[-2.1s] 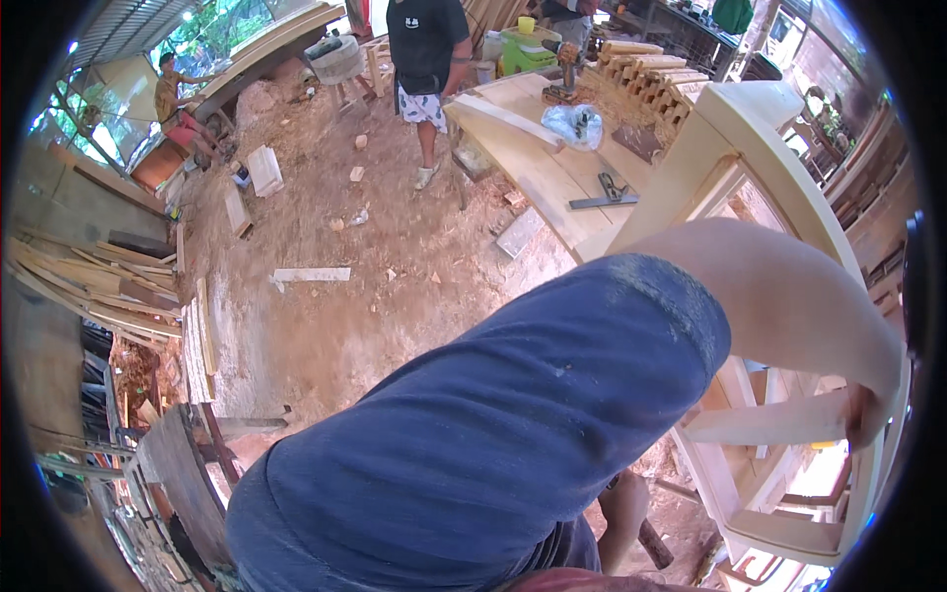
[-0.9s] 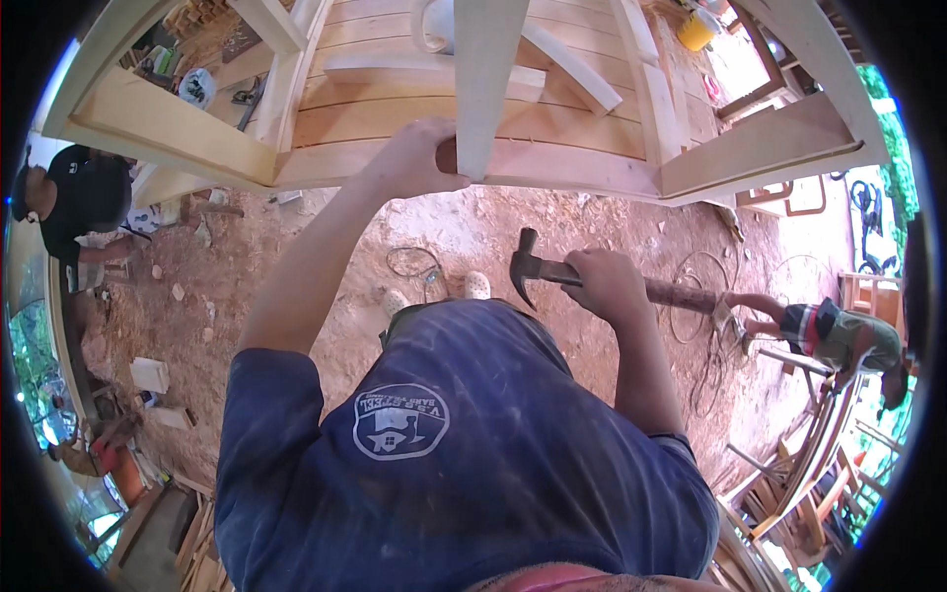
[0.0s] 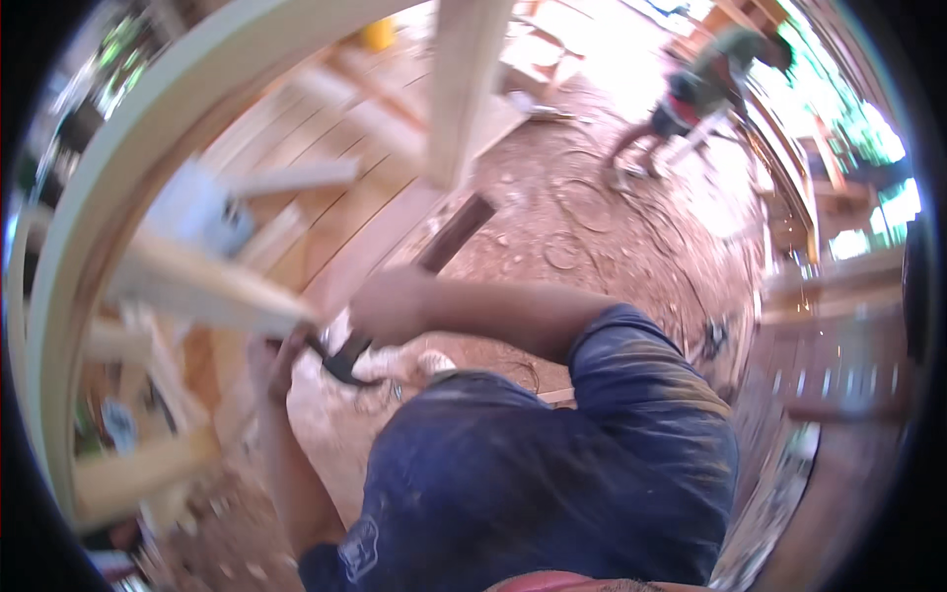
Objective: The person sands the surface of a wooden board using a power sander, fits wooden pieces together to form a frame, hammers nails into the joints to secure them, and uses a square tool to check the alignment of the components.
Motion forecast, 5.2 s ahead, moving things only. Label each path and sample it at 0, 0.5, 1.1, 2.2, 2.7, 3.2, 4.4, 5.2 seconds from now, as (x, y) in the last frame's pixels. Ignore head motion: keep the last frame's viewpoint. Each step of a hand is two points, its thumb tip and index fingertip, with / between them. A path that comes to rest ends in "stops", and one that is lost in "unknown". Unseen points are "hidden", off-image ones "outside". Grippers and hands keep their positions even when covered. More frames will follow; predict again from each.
claw hammer with wooden handle: (402, 289) (412, 295) (398, 275) (407, 314) (446, 303) (422, 340) (402, 299) (423, 313)
pale wooden slat: (207, 289) (203, 286) (265, 240) (274, 240) (278, 235) (278, 240) (270, 232) (266, 241)
left hand: (299, 331)/(298, 325) (294, 325)/(287, 320) (309, 323)/(293, 303) (313, 320)/(294, 302) (317, 325)/(295, 298) (318, 326)/(297, 300) (286, 321)/(288, 299) (317, 330)/(294, 301)
right hand: (385, 347)/(380, 332) (405, 359)/(393, 344) (387, 329)/(383, 310) (386, 347)/(383, 320) (412, 251)/(398, 278) (375, 298)/(376, 323) (394, 329)/(360, 319) (419, 334)/(394, 312)

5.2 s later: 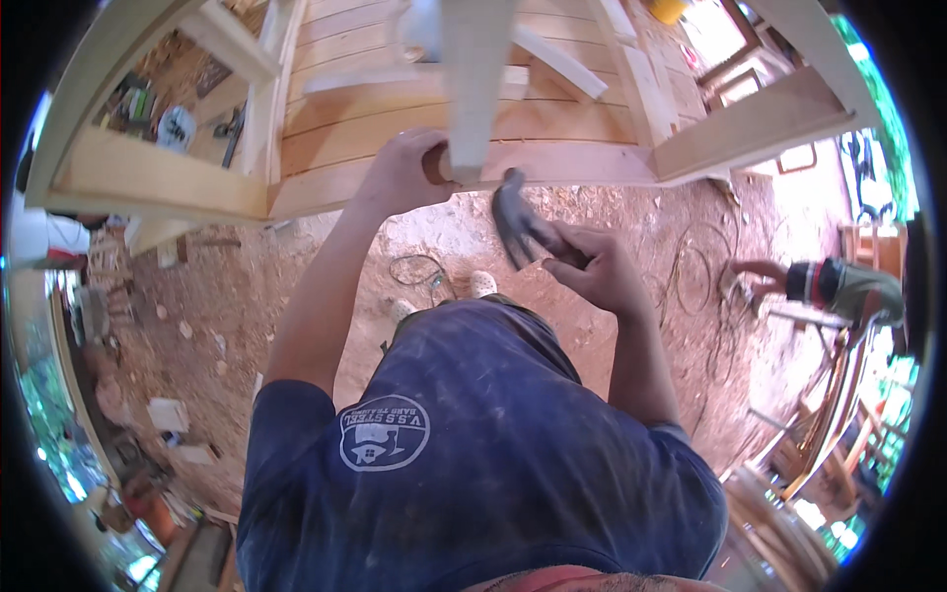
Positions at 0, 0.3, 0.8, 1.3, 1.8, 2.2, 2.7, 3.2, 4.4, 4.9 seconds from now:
claw hammer with wooden handle: (570, 255) (582, 243) (590, 224) (598, 209) (594, 191) (572, 160) (564, 169) (552, 183) (571, 175) (577, 164)
pale wooden slat: (476, 77) (395, 59) (407, 69) (462, 67) (454, 75) (466, 103) (453, 102) (439, 101) (489, 89) (489, 89)
left hand: (455, 187)/(457, 147) (447, 187)/(447, 156) (450, 187)/(446, 156) outside outside outside outside outside (267, 249)/(269, 245) (242, 170)/(233, 167)
right hand: (552, 268)/(546, 232) (534, 263)/(509, 245) (551, 242)/(532, 211) (576, 220)/(570, 184) (569, 195)/(573, 181) (562, 163)/(581, 151) (563, 175)/(582, 171) (525, 168)/(569, 143) (570, 159)/(586, 141) (574, 154)/(589, 128)

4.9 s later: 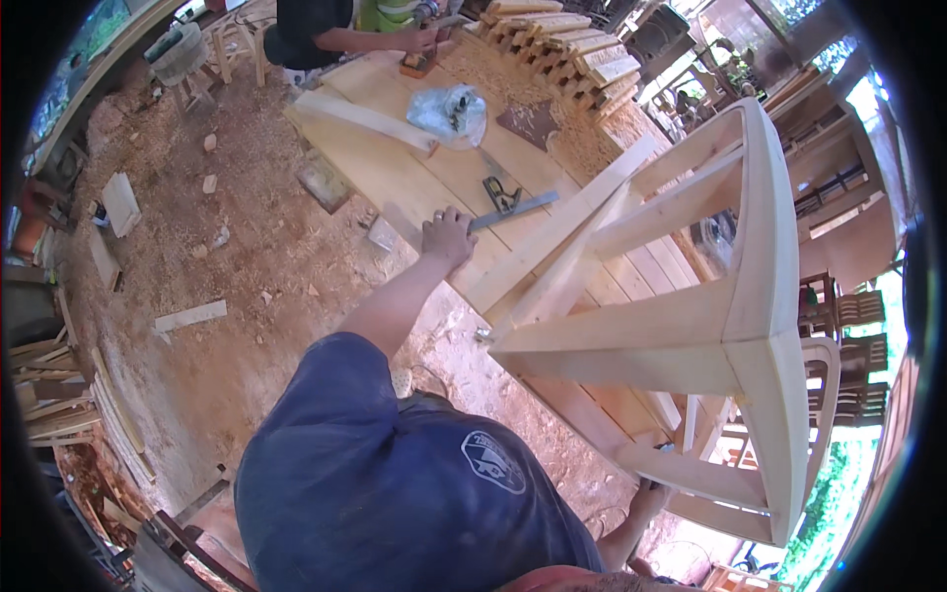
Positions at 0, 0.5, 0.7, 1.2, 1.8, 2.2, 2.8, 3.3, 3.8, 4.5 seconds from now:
claw hammer with wooden handle: (653, 488) (654, 494) (651, 503) (643, 522) (642, 520) (642, 520) hidden hidden hidden hidden
left hand: (474, 239)/(467, 220) (373, 333)/(373, 323) (328, 432)/(326, 429) (335, 416)/(330, 406) (235, 392)/(236, 390) (240, 379)/(242, 381) (201, 262)/(202, 264) (171, 220)/(171, 225) (204, 189)/(206, 190) (233, 139)/(234, 142)
right hand: (648, 473)/(665, 466) (647, 467)/(658, 461) (644, 469)/(657, 460) (633, 478)/(656, 474) (372, 401)/(386, 382) (297, 245)/(308, 231) (261, 107)/(273, 90) (282, 26)/(321, 15) (317, 44)/(349, 33) (350, 82)/(388, 69)

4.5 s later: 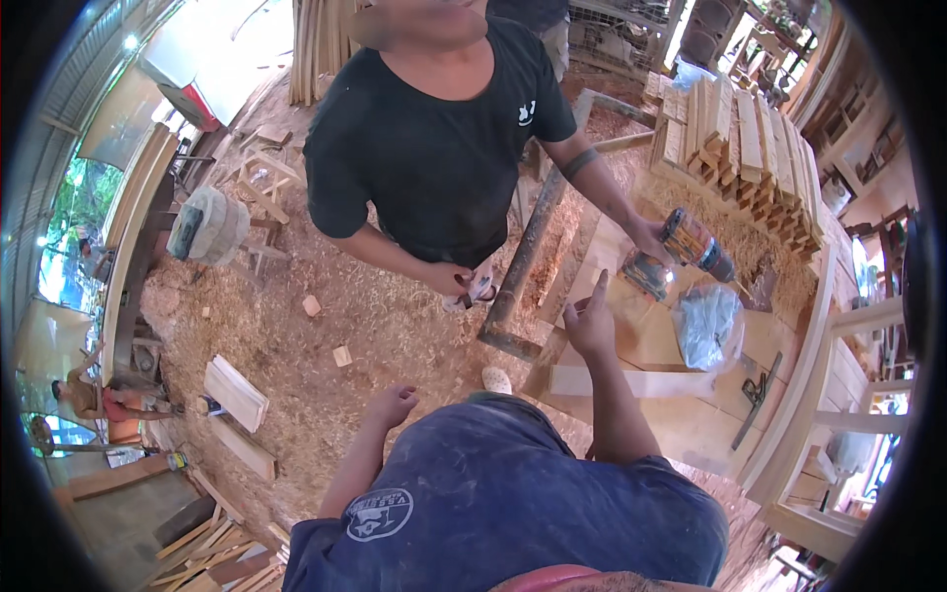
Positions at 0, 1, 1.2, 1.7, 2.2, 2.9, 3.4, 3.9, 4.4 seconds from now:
left hand: (415, 400)/(409, 392) (364, 409)/(363, 405) (328, 405)/(329, 405) (297, 388)/(301, 388) (245, 374)/(251, 376) (184, 371)/(187, 373) (169, 353)/(172, 356) (151, 352)/(154, 354) (117, 350)/(118, 350)
right hand: (569, 309)/(609, 274) (415, 350)/(419, 336) (399, 365)/(406, 357) (304, 291)/(309, 280) (197, 283)/(199, 278) (136, 307)/(127, 277) (124, 284)/(124, 280) (125, 293)/(128, 290) (108, 304)/(110, 304)

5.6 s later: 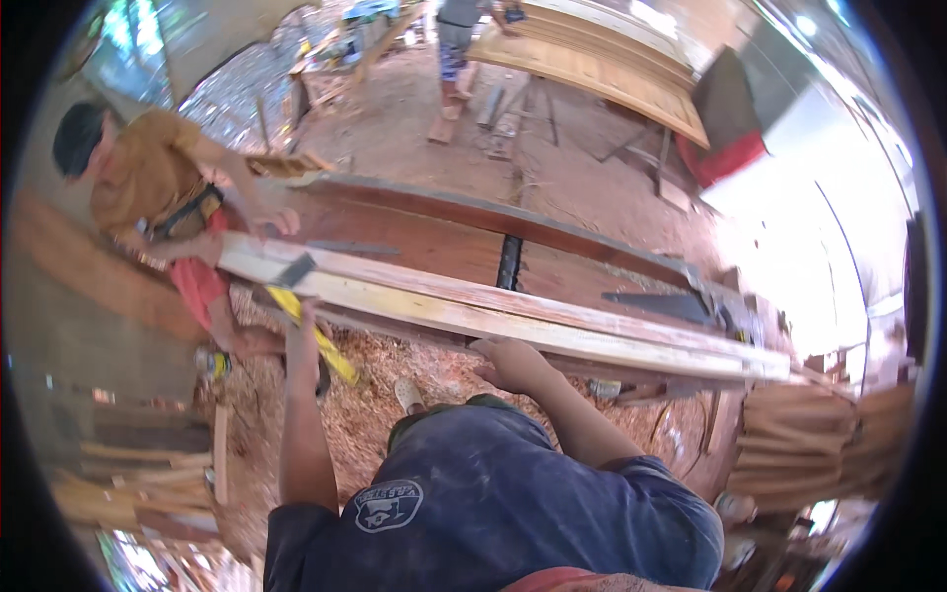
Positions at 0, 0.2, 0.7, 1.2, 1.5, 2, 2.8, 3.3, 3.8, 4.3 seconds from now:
yellow try square with black handle: (303, 318) (358, 412) (438, 524) outside outside outside outside outside hidden hidden
left hand: (308, 304)/(321, 304) (370, 417)/(368, 427) (424, 532)/(415, 530) outside outside outside outside outside unknown
right hand: (479, 375)/(475, 347) (459, 396)/(436, 364) (436, 523)/(431, 513) outside outside outside outside outside outside unknown

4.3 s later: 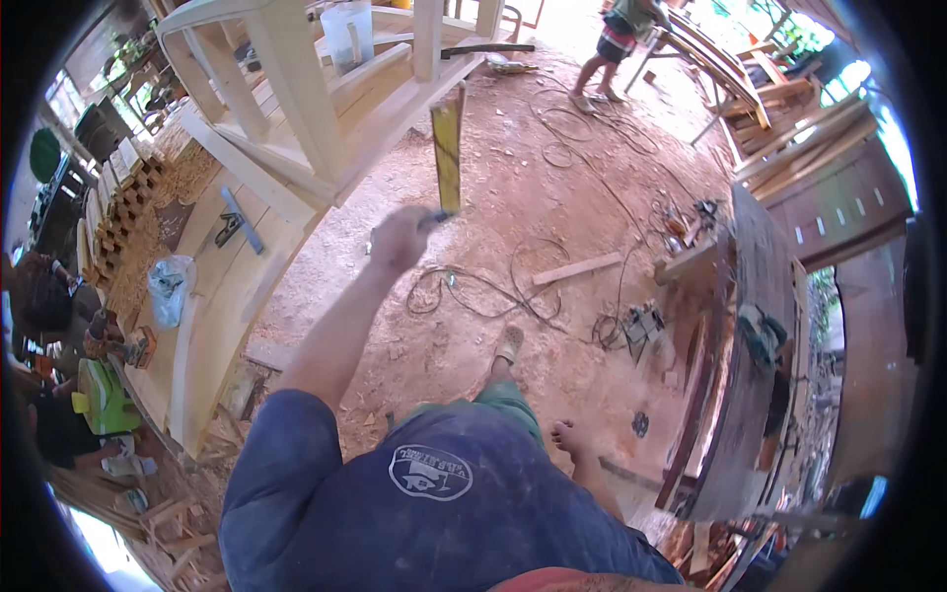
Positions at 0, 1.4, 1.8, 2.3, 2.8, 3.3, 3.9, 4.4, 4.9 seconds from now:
claw hammer with wooden handle: (485, 49) (465, 51) (460, 53) (474, 41) stops
yellow try square with black handle: (447, 163) (391, 62) (386, 65) (387, 65) (405, 94) (483, 64) (420, 40) (416, 49) (400, 59)
pale wooden slat: (428, 36) (428, 36) (428, 36) (428, 36) (428, 36) (428, 36) (402, 36) (401, 28) (407, 18)
left hand: (429, 223)/(427, 220) (406, 100)/(397, 98) (405, 105)/(396, 102) (407, 101)/(394, 101) (433, 108)/(431, 106) (521, 69)/(521, 60) outside outside outside
right hand: (554, 422)/(552, 425) (479, 61)/(468, 50) (475, 66)/(469, 60) (471, 47)/(471, 41) (476, 67)/(463, 65) (530, 82)/(504, 79) (450, 60)/(442, 57) (445, 62)/(437, 59) (440, 71)/(436, 67)

